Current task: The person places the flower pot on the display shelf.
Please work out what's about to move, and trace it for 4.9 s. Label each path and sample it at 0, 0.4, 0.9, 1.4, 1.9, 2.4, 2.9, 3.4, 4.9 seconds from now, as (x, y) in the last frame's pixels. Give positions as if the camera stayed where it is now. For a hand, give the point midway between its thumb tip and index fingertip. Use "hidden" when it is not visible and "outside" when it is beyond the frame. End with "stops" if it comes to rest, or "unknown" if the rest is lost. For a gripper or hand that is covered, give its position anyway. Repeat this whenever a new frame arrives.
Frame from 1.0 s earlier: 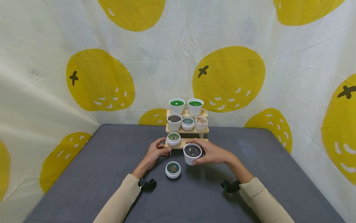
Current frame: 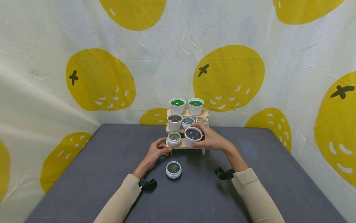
right hand: (194, 136) (193, 137) (192, 138) (193, 138) (194, 138) (194, 138) (194, 138) (196, 136) (182, 170)

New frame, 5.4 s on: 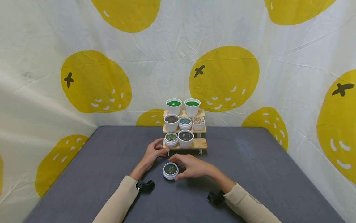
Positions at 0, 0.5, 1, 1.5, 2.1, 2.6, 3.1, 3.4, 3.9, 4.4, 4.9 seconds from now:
small round white flower pot with dark green filling: (171, 171) (172, 174) (173, 176) (175, 176) (180, 169) (188, 160) (194, 153) (197, 150) (200, 149) stops
right hand: (175, 171) (174, 174) (173, 178) (175, 179) (180, 172) (187, 163) (194, 155) (197, 151) (199, 149) stops

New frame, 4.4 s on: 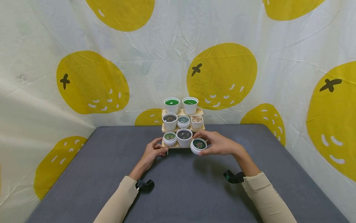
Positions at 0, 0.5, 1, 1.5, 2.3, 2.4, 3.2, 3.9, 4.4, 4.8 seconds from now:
small round white flower pot with dark green filling: (199, 146) (200, 145) (200, 145) (201, 145) (201, 144) (202, 145) (202, 145) (202, 145) (204, 142) (204, 140)

